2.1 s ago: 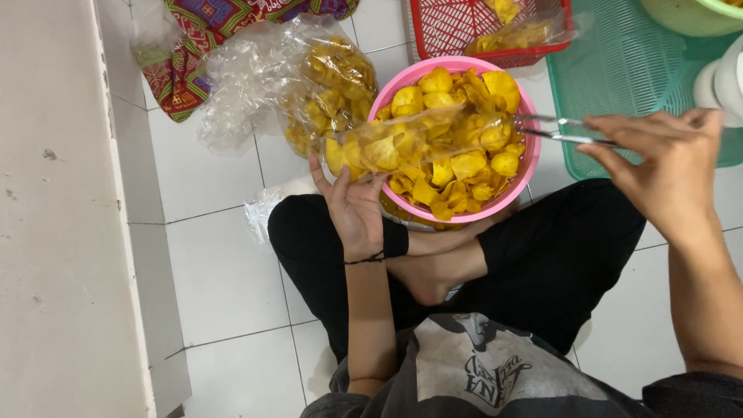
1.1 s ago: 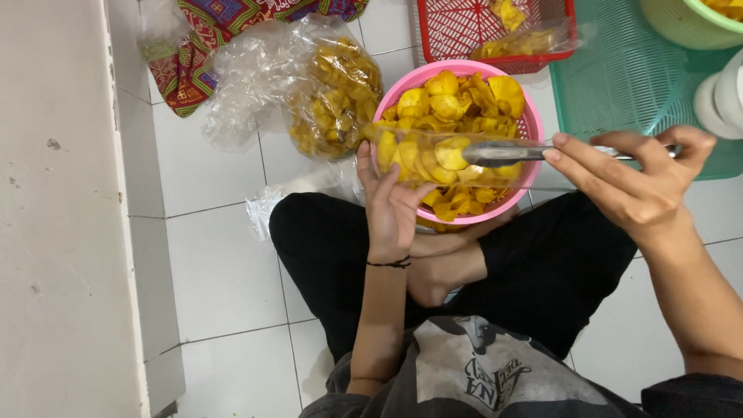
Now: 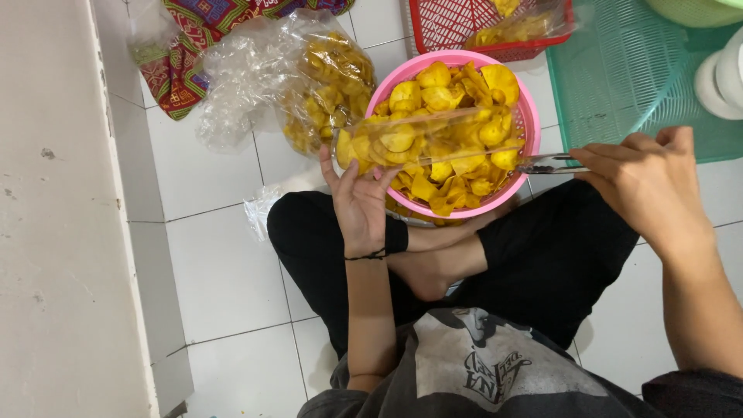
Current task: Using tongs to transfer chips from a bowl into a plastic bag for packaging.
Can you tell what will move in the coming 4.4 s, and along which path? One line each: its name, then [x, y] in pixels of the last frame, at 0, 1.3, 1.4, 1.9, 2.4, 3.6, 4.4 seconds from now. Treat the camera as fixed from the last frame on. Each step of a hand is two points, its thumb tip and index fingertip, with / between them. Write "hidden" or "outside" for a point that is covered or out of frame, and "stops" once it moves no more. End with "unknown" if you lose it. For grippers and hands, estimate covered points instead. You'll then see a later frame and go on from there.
metal tongs: [575, 164] [583, 141] [570, 144] [525, 150] [526, 154] [464, 163] [474, 153]
small clear plastic bag: [416, 140] [414, 145] [417, 147] [427, 159] [426, 157] [402, 145] [571, 252]
round yellow chip: [505, 157] [488, 136] [476, 142] [431, 159] [433, 155] hidden hidden
left hand: [355, 167]/[327, 143] [360, 169]/[330, 144] [366, 170]/[335, 144] [390, 170]/[358, 139] [389, 169]/[352, 137] [345, 168]/[318, 153] [342, 191]/[341, 166]
right hand: [588, 168]/[585, 150] [615, 148]/[608, 131] [601, 145]/[594, 129] [545, 138]/[532, 134] [542, 145]/[531, 138] [469, 178]/[468, 121] [646, 239]/[640, 230]

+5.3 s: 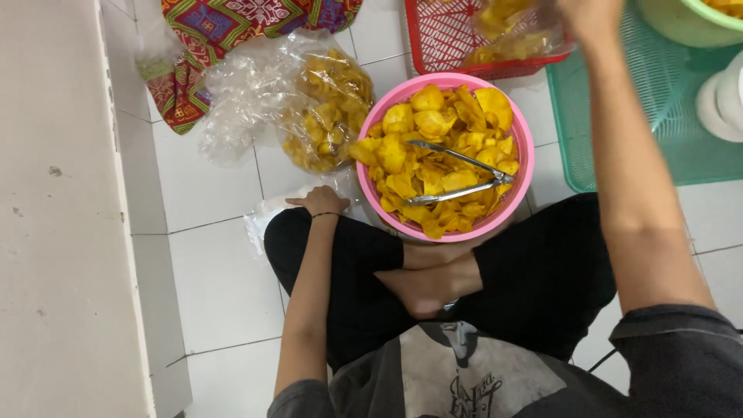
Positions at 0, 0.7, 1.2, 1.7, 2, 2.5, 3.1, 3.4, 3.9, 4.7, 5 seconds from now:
small clear plastic bag: hidden hidden hidden hidden [268, 241] [296, 233] [276, 208] [284, 218] [314, 231] [374, 190] [383, 192]
left hand: [336, 201]/[330, 204] [326, 185]/[306, 199] [286, 210]/[274, 195] [279, 222]/[281, 223] [269, 222]/[274, 220] [295, 243]/[297, 243] [279, 221]/[253, 196] [319, 204]/[312, 193] [316, 191]/[307, 175] [293, 183]/[290, 173] [316, 186]/[314, 175]

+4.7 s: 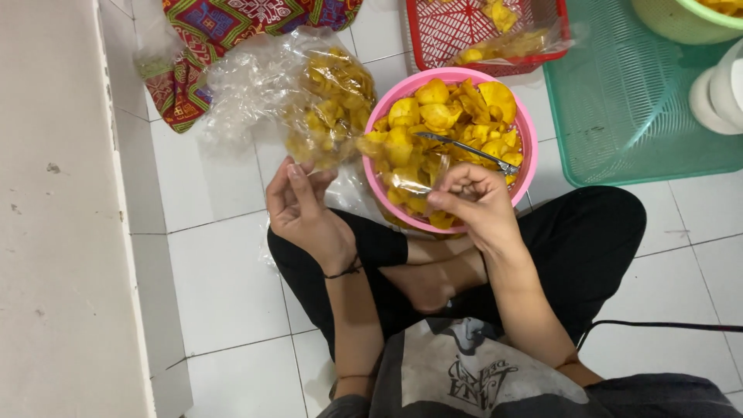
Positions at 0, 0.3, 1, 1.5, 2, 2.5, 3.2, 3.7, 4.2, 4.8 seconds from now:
small clear plastic bag: [371, 176] [380, 178] [393, 187] [384, 198] [382, 193] [377, 188] [386, 197] [393, 197] [398, 195] [407, 197]
left hand: [292, 170]/[288, 160] [314, 172]/[312, 163] [343, 177]/[328, 156] [383, 182]/[349, 133] [387, 188]/[366, 141] [391, 188]/[366, 141] [347, 184]/[351, 134] [357, 189]/[338, 149] [375, 192]/[345, 141] [364, 190]/[348, 138]
right hand: [429, 199]/[443, 193] [450, 187]/[447, 178] [448, 199]/[454, 156] [427, 200]/[457, 171] [452, 217]/[451, 213] [454, 215]/[442, 197] [454, 232]/[446, 221] [451, 234]/[438, 219] [455, 246]/[436, 214] [459, 253]/[431, 220]

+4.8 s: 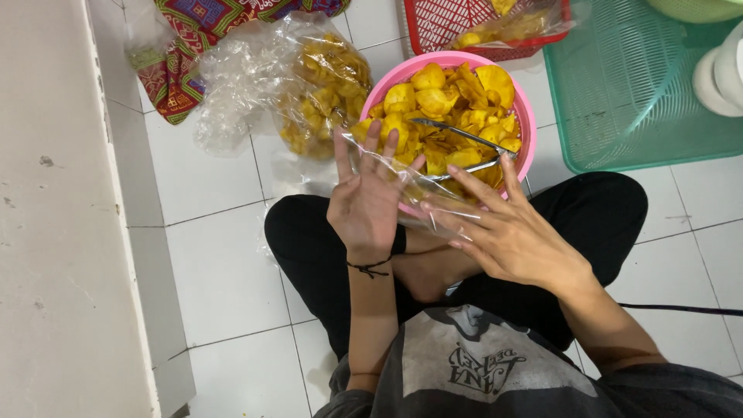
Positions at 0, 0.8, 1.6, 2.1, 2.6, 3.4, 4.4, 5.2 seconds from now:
metal tongs: [470, 149] [470, 149] [470, 149] [468, 149] [482, 129] [496, 131] [478, 189] [524, 112]
small clear plastic bag: [404, 186] [401, 187] [372, 179] [350, 182] [341, 182] [342, 181] [387, 179] [350, 176]
small round yellow chip: hidden hidden hidden hidden hidden hidden [404, 179] [342, 178]
left hand: [360, 180]/[342, 126] [379, 176]/[344, 126] [334, 173]/[302, 147] [317, 178]/[285, 157] [305, 181]/[275, 163] [309, 181]/[279, 160] [356, 172]/[321, 140] [324, 177]/[306, 154]
right hand: [458, 242]/[428, 208] [448, 247]/[427, 208] [483, 186]/[494, 135] [467, 178]/[472, 127] [492, 158]/[501, 117] [518, 152]/[518, 125] [507, 208]/[498, 178] [527, 131]/[538, 92]

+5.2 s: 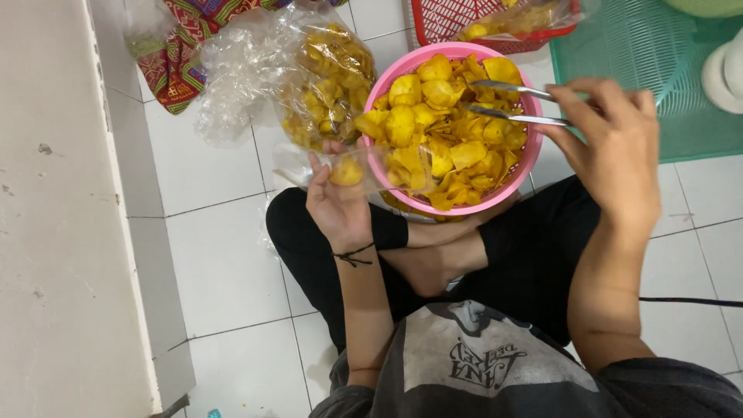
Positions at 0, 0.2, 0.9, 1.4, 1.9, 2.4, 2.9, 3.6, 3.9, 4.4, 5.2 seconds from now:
metal tongs: [534, 106] [495, 115] [480, 113] [572, 110] [571, 175] [580, 179] [549, 164] [534, 180] [508, 187] [508, 176] [504, 179]
small clear plastic bag: [354, 170] [346, 171] [341, 172] [364, 174] [398, 176] [415, 179] [426, 178] [428, 176] [423, 178] [422, 169] [420, 168]
small round yellow chip: [346, 172] [335, 174] [330, 178] [353, 172] [380, 169] [393, 170] [396, 167] [400, 166] [386, 168] [389, 163] [387, 161]
large yellow chip: [402, 124] [402, 124] [411, 128] [460, 142] [470, 197] [483, 210] [455, 188] [434, 181] [419, 182] [425, 167] [422, 162]
left hand: [328, 170]/[311, 147] [317, 175]/[299, 154] [312, 178]/[294, 159] [332, 173]/[309, 146] [358, 169]/[337, 138] [370, 167]/[359, 131] [374, 167]/[353, 125] [381, 168]/[361, 126] [387, 167]/[358, 125] [376, 158]/[376, 124] [348, 171]/[369, 122]
right hand: [535, 126]/[548, 86] [509, 123]/[500, 91] [496, 122]/[484, 97] [601, 123]/[594, 92] [602, 198]/[596, 161] [606, 201]/[599, 164] [570, 174]/[570, 150] [562, 170]/[542, 161] [534, 178]/[522, 171] [529, 176]/[526, 166] [517, 189]/[521, 170]

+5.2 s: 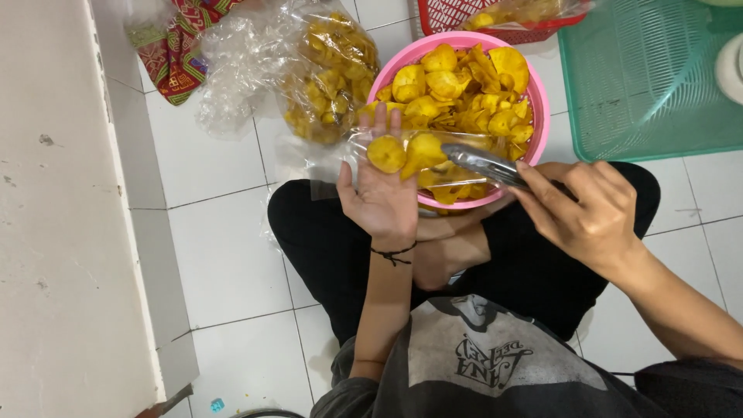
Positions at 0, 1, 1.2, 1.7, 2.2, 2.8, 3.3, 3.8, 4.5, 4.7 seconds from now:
metal tongs: [505, 171] [487, 183] [487, 174] [493, 174] [507, 171] [549, 95] [508, 87] [541, 81] [551, 105] [553, 101]
small clear plastic bag: [420, 160] [417, 160] [417, 164] [424, 163] [414, 161] [359, 136] [363, 143] stops
small round yellow chip: [387, 153] [370, 145] [367, 150] [374, 148] [369, 148] [301, 153] [308, 154] stops
large yellow chip: [423, 153] [402, 156] [404, 157] [416, 152] [411, 164] [340, 147] [346, 152] stops
left hand: [348, 163]/[368, 113] [425, 154]/[385, 122] [443, 160]/[398, 126] [474, 175]/[441, 128] [384, 151]/[354, 116] [275, 154]/[302, 125] [291, 156]/[308, 131] [293, 158]/[303, 130] [297, 159]/[300, 137] [298, 161]/[295, 140]
right hand: [519, 181]/[523, 161] [503, 187]/[501, 169] [503, 182]/[500, 165] [508, 186]/[518, 156] [524, 184]/[527, 141] [562, 98]/[555, 69] [524, 94]/[506, 70] [548, 75]/[548, 63] [552, 113]/[556, 90] [557, 114]/[567, 94]

